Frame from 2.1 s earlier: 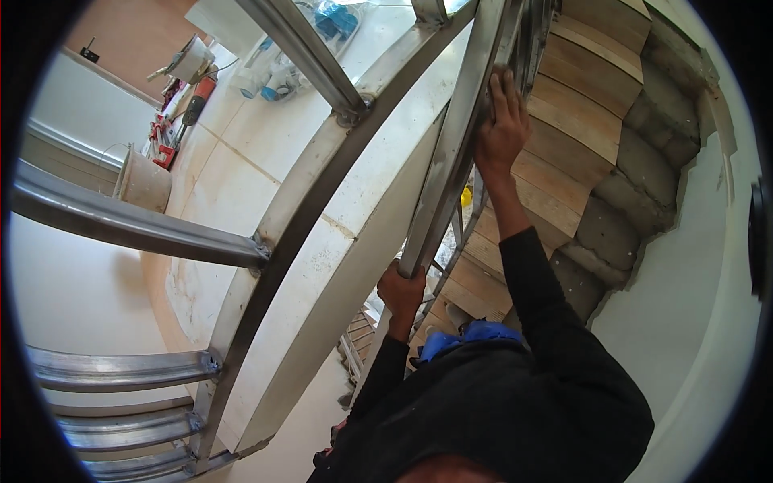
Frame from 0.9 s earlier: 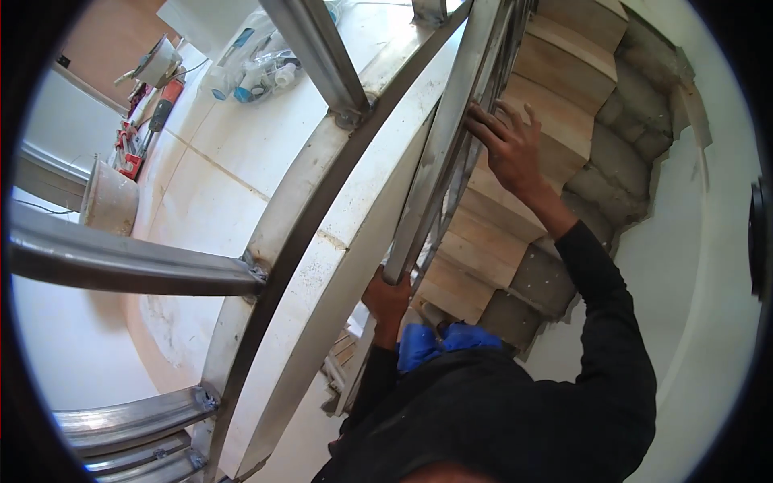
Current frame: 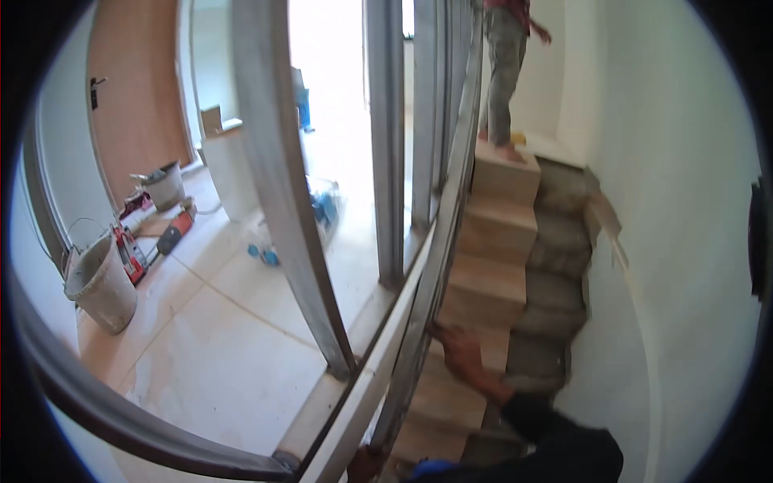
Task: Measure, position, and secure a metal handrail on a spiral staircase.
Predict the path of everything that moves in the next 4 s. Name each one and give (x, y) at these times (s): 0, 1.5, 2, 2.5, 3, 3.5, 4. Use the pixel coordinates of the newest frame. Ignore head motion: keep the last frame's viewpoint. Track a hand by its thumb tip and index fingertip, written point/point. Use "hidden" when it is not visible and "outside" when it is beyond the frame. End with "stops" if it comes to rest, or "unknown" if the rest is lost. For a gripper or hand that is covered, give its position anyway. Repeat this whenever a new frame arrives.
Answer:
small dark piece of sandpaper: (432, 328) (429, 395) (588, 409) (401, 452) (447, 450) hidden hidden
left hand: (389, 449)/(380, 452) (395, 427)/(392, 416) (396, 438)/(390, 426) (395, 457)/(384, 447) outside/(661, 468) outside outside
right hand: (449, 339)/(436, 326) (422, 408)/(426, 400) (570, 407)/(582, 395) (393, 452)/(394, 448) (441, 462)/(441, 448) unknown

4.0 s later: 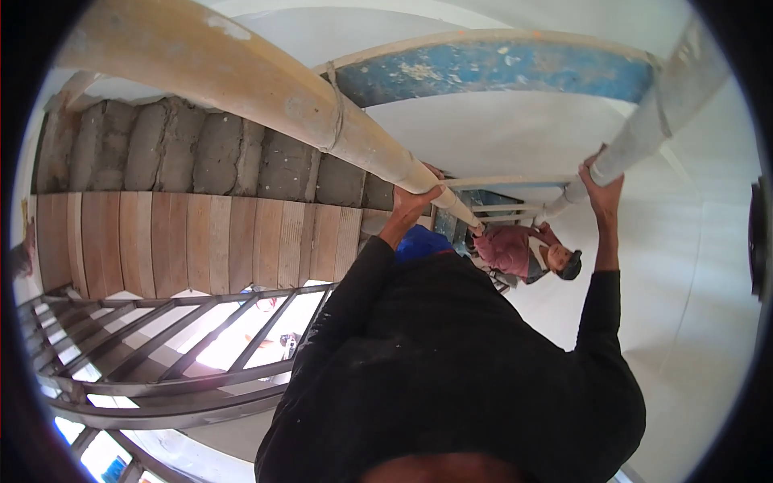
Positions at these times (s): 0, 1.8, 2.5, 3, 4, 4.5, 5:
bamboo ladder with blue rungs: (507, 181) outside outside hidden hidden hidden hidden
left hand: (443, 188)/(433, 173) (402, 157)/(395, 155) (311, 125)/(305, 121) (100, 136)/(107, 133) unknown

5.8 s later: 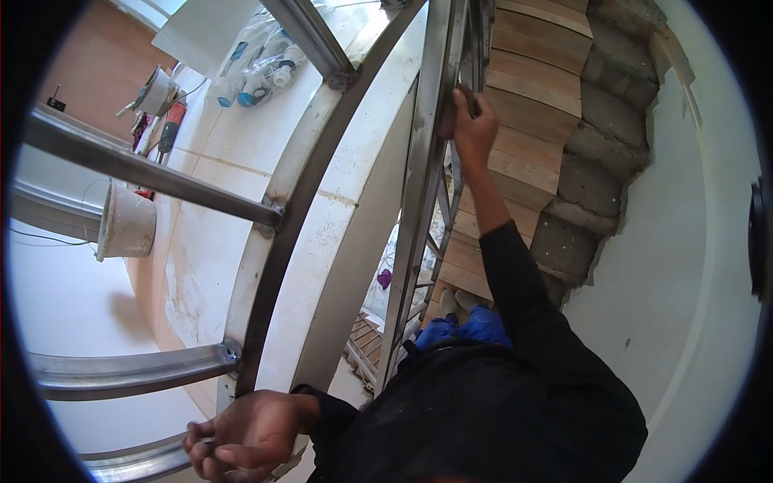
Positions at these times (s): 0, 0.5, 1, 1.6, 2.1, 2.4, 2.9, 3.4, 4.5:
small dark piece of sandpaper: (466, 100) (453, 93) (469, 59) (472, 6) (479, 30) (484, 85) (393, 29) (399, 26) outside
left hand: (216, 453)/(196, 449) (187, 338)/(145, 333) (196, 322)/(155, 329) (195, 333)/(158, 337) (205, 332)/(160, 341) (207, 328)/(159, 340) (220, 324)/(162, 339) (219, 324)/(157, 334) (258, 320)/(166, 341)
right hand: (457, 92)/(461, 99) (439, 83)/(454, 96) (453, 52)/(471, 63) (456, 6)/(468, 19) (464, 21)/(470, 28) (485, 70)/(483, 75) (418, 31)/(373, 24) (430, 30)/(375, 27) outside

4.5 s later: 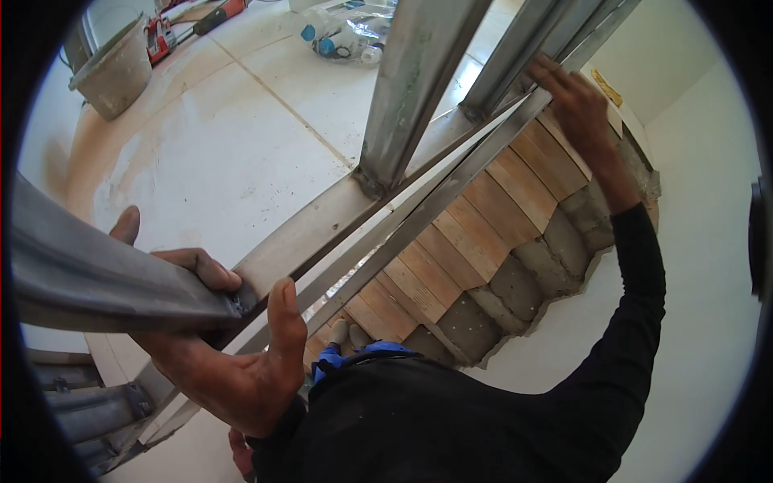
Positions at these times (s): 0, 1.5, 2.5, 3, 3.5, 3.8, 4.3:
small dark piece of sandpaper: (535, 66) outside hidden (557, 17) (551, 54) (575, 8) (569, 29)
left hand: (286, 279)/(129, 243) (271, 271)/(132, 220) (289, 277)/(149, 220) (274, 271)/(150, 212) (248, 258)/(136, 215) (239, 257)/(133, 222) (229, 249)/(127, 220)
right hand: (562, 89)/(521, 66) (615, 5)/outside unknown

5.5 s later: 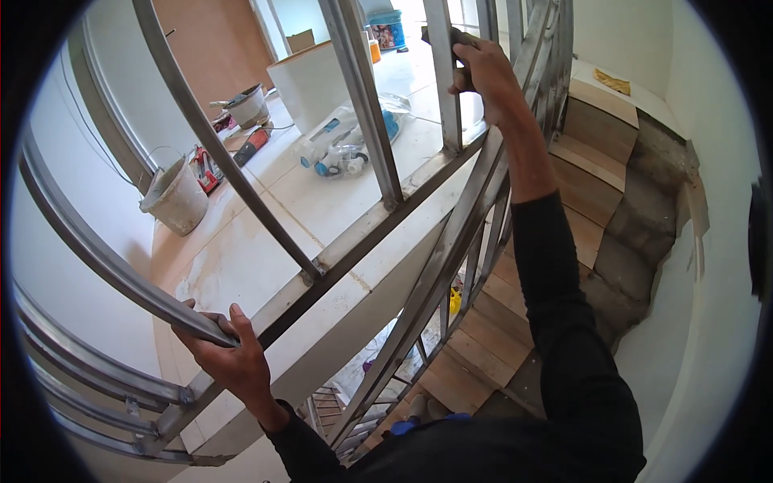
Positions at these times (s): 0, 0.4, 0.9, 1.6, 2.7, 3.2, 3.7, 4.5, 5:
small dark piece of sandpaper: (457, 40) (464, 122) (470, 165) (427, 354) hidden hidden hidden (366, 429) (367, 416)
left hand: (228, 310)/(183, 303) (221, 307)/(184, 303) (216, 311)/(180, 310) (283, 239)/(230, 239) unknown
right hand: (456, 61)/(443, 70) (477, 146)/(461, 132) (503, 183)/(471, 167) (448, 349)/(422, 344) (418, 408)/(405, 400) (358, 418)/(346, 409) (337, 398)/(328, 384) (354, 397)/(348, 386) (386, 366)/(373, 358)

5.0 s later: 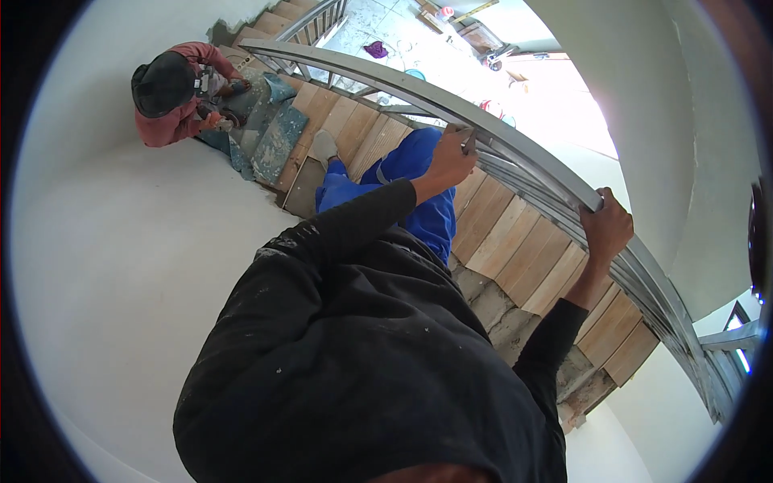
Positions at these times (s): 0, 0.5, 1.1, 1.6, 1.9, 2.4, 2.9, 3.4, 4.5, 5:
small dark piece of sandpaper: (466, 141) (475, 137) (480, 136) (471, 137) (480, 143) (462, 133) (460, 136) (481, 149) hidden hidden
left hand: (474, 143)/(474, 130) (475, 145)/(477, 140) (479, 142)/(487, 131) (476, 149)/(480, 137) (487, 152)/(474, 131) (481, 140)/(469, 132) (486, 143)/(466, 144) (497, 154)/(476, 152) (498, 113)/(502, 111) (444, 86)/(442, 76)

